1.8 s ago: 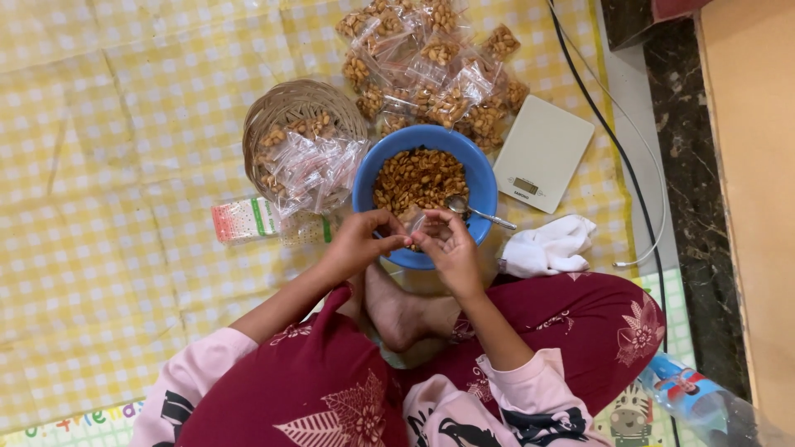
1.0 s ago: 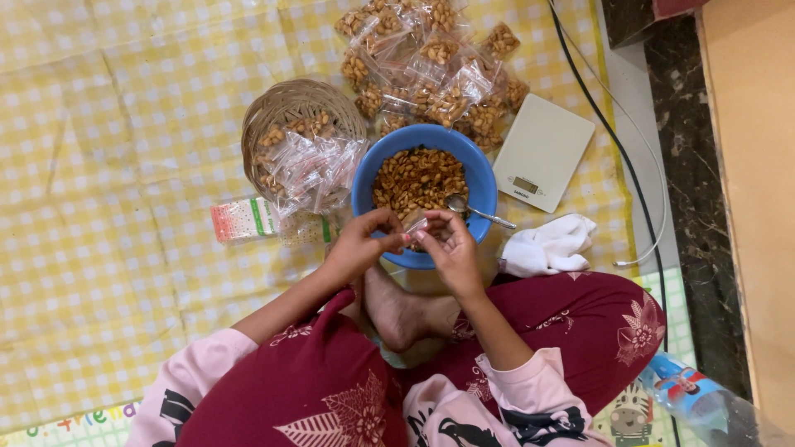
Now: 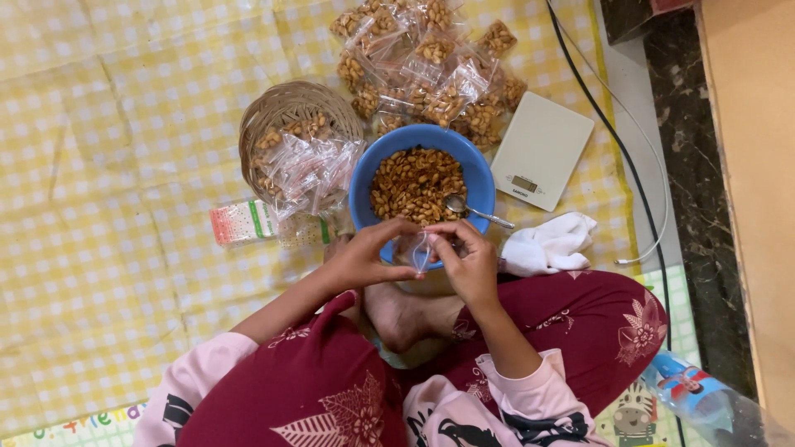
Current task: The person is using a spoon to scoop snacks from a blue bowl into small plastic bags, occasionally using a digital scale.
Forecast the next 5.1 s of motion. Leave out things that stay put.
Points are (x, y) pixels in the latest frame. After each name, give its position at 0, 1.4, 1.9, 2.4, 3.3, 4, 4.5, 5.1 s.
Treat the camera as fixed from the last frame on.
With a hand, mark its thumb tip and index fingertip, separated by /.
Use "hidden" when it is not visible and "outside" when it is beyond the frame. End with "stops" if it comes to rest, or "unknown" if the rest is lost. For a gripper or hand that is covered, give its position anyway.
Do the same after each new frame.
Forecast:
small clear plastic zip bag: (415, 251) (402, 247) (408, 250) (402, 241) (388, 224) (392, 237) (393, 232) (391, 230)
metal spoon: (477, 212) (477, 212) (472, 207) (468, 191) (461, 200) (450, 232) (494, 197) (473, 194)
left hand: (420, 279)/(422, 235) (411, 263)/(417, 238) (417, 273)/(419, 238) (412, 261)/(410, 229) (405, 241)/(393, 207) (410, 253)/(401, 218) (407, 250)/(396, 213) (406, 247)/(393, 211)
right hand: (434, 239)/(427, 229) (418, 253)/(411, 239) (480, 215)/(493, 212) (485, 186)/(482, 182) (476, 187)/(475, 182) (475, 223)/(475, 206) (513, 189)/(516, 178) (480, 186)/(490, 173)

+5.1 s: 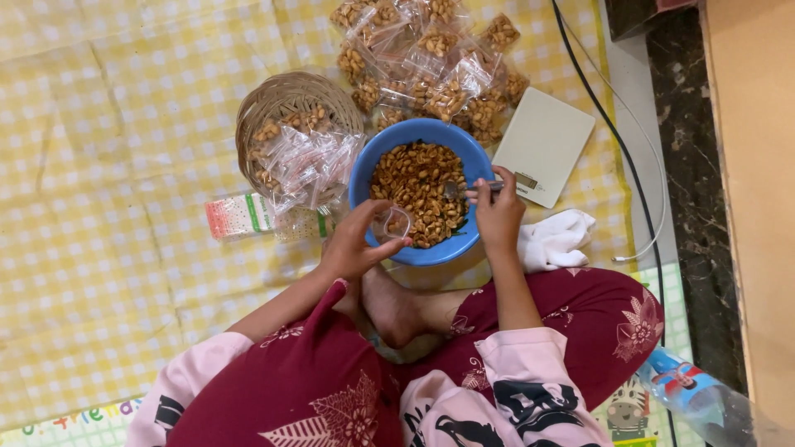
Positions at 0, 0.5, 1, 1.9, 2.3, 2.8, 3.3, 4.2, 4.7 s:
small clear plastic zip bag: (391, 225) (390, 224) (391, 224) (390, 224) (390, 221) (387, 217) (380, 214) stops
metal spoon: (475, 189) (472, 188) (456, 189) (459, 186) (451, 184) (453, 187) (445, 192) (442, 193) (460, 199)
left hand: (406, 242)/(393, 205) (406, 243)/(393, 205) (405, 243)/(392, 205) (404, 242)/(391, 204) (405, 242)/(391, 202) (403, 235)/(389, 198) (401, 230)/(383, 193) (396, 221)/(375, 192) (396, 225)/(379, 193)
right hand: (481, 180)/(492, 168) (486, 180)/(498, 166) (466, 184)/(465, 170) (484, 175)/(468, 178) (472, 175)/(457, 182) (474, 173)/(461, 183) (465, 174)/(454, 186) (468, 174)/(455, 186) (505, 180)/(489, 193)

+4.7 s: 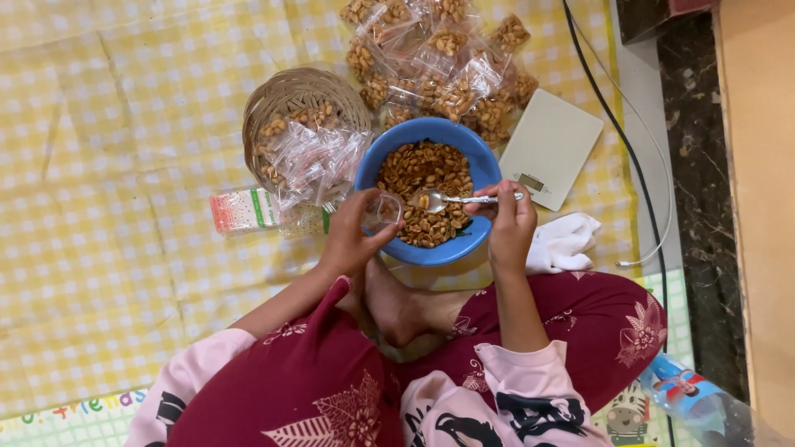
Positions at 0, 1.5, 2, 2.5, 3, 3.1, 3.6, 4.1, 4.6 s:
small clear plastic zip bag: (383, 212) (413, 230) (531, 207) (560, 135) (573, 137) (573, 137) (573, 137) (573, 137) (579, 127)
metal spoon: (466, 200) (526, 217) stops
left hand: (401, 225)/(384, 193) (410, 247)/(412, 216) (321, 273)/(312, 258) (347, 248)/(326, 242) (373, 368)/(362, 362) (371, 359)/(357, 354) (365, 349)/(357, 347) (375, 234)/(373, 232) (382, 255)/(380, 250)
right hand: (512, 182)/(495, 195) (420, 238)/(430, 220) (552, 211)/(550, 208) (573, 148)/(571, 147) (593, 150)/(601, 150) (625, 154)/(633, 163) (628, 202)/(628, 199) (561, 190)/(549, 178) (558, 181)/(565, 146)

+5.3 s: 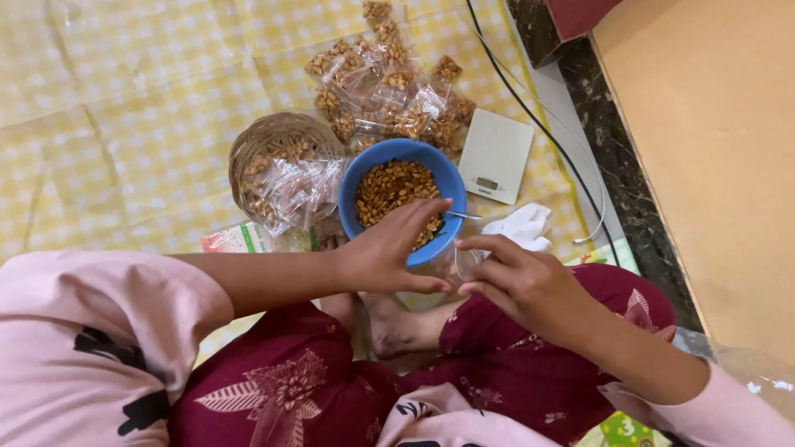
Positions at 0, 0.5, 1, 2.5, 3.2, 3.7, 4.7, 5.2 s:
small clear plastic zip bag: (457, 263) (435, 308) (419, 276) (383, 213) (386, 217) (376, 208) (375, 209) (360, 203)
metal spoon: (461, 215) (461, 215) (461, 215) (444, 198) (437, 214) (417, 207) (412, 220) (435, 197)
left hand: (445, 294)/(449, 201) (466, 314)/(473, 256) (437, 285)/(442, 242) (402, 228)/(393, 210) (406, 232)/(395, 213) (392, 218)/(383, 204) (391, 222)/(382, 207) (379, 208)/(366, 203)
right hand: (464, 283)/(474, 280) (467, 302)/(464, 295) (446, 293)/(447, 251) (451, 205)/(448, 203) (448, 210)/(440, 214) (434, 204)/(424, 203) (427, 215)/(416, 215) (461, 190)/(450, 190)

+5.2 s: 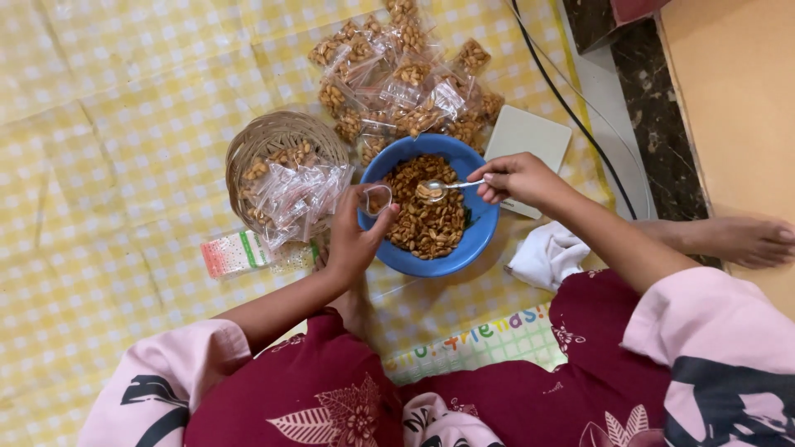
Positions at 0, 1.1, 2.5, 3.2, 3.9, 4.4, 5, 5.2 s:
small clear plastic zip bag: (374, 200) (407, 215) (447, 228) (527, 131) (534, 239) (515, 254) (545, 146) (532, 130)
metal spoon: (458, 185) (453, 202) hidden (480, 206) stops
left hand: (395, 202)/(381, 196) (422, 222)/(411, 202) (441, 259)/(439, 207) (421, 276)/(422, 266) (415, 291)/(419, 278) stops
right hand: (488, 177)/(475, 177) (488, 205)/(469, 203) (461, 221)/(468, 216) (540, 142)/(538, 141) (558, 228)/(547, 203) (543, 253)/(529, 205) (569, 152)/(567, 143) (548, 145)/(544, 138)

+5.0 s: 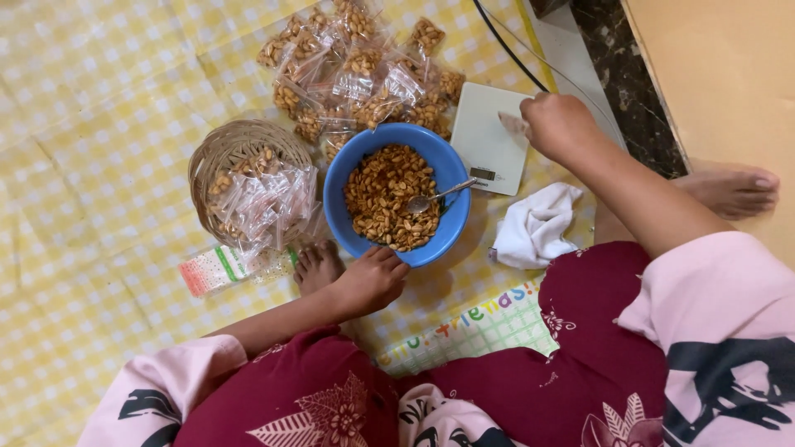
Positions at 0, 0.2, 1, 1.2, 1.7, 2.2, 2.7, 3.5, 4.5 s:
small clear plastic zip bag: (513, 124) (497, 109) (496, 125) (496, 125) (496, 125) (496, 125) (501, 116) (407, 232) (407, 268)
metal spoon: (442, 194) (442, 194) (442, 194) (442, 194) (442, 194) (442, 194) (442, 194) (442, 194) (434, 177)
left hand: (402, 280)/(401, 271) (401, 282)/(402, 271) (402, 281)/(401, 272) (402, 275)/(403, 272) (405, 277)/(401, 274) (406, 276)/(401, 273) (405, 276)/(397, 277) (419, 268)/(391, 205) (419, 290)/(404, 260)
right hand: (534, 127)/(532, 119) (512, 123)/(507, 116) (557, 188)/(554, 189) (566, 208)/(559, 198) (545, 171)/(545, 170) (506, 164)/(500, 158) (508, 142)/(511, 140) (443, 231)/(427, 239) (458, 174)/(454, 178)

